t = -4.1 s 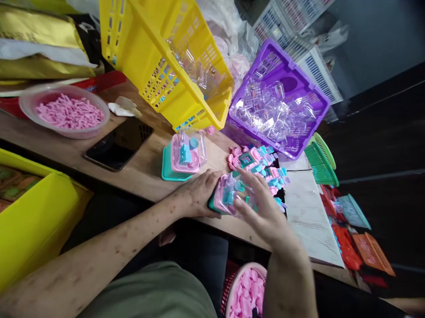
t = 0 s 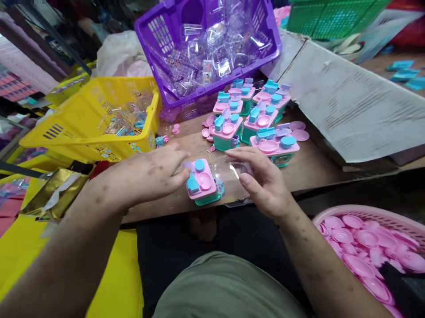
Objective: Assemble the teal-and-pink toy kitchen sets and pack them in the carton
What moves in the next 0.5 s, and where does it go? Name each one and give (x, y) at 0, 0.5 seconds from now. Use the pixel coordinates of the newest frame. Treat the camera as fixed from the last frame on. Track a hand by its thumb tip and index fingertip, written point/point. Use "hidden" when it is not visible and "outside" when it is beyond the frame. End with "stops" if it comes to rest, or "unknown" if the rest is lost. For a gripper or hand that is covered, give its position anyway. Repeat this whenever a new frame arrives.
clear plastic cover: (235, 181) (174, 180)
left hand: (188, 168)/(189, 160) (208, 202)/(179, 159)
right hand: (237, 176)/(227, 155) (167, 179)/(156, 166)

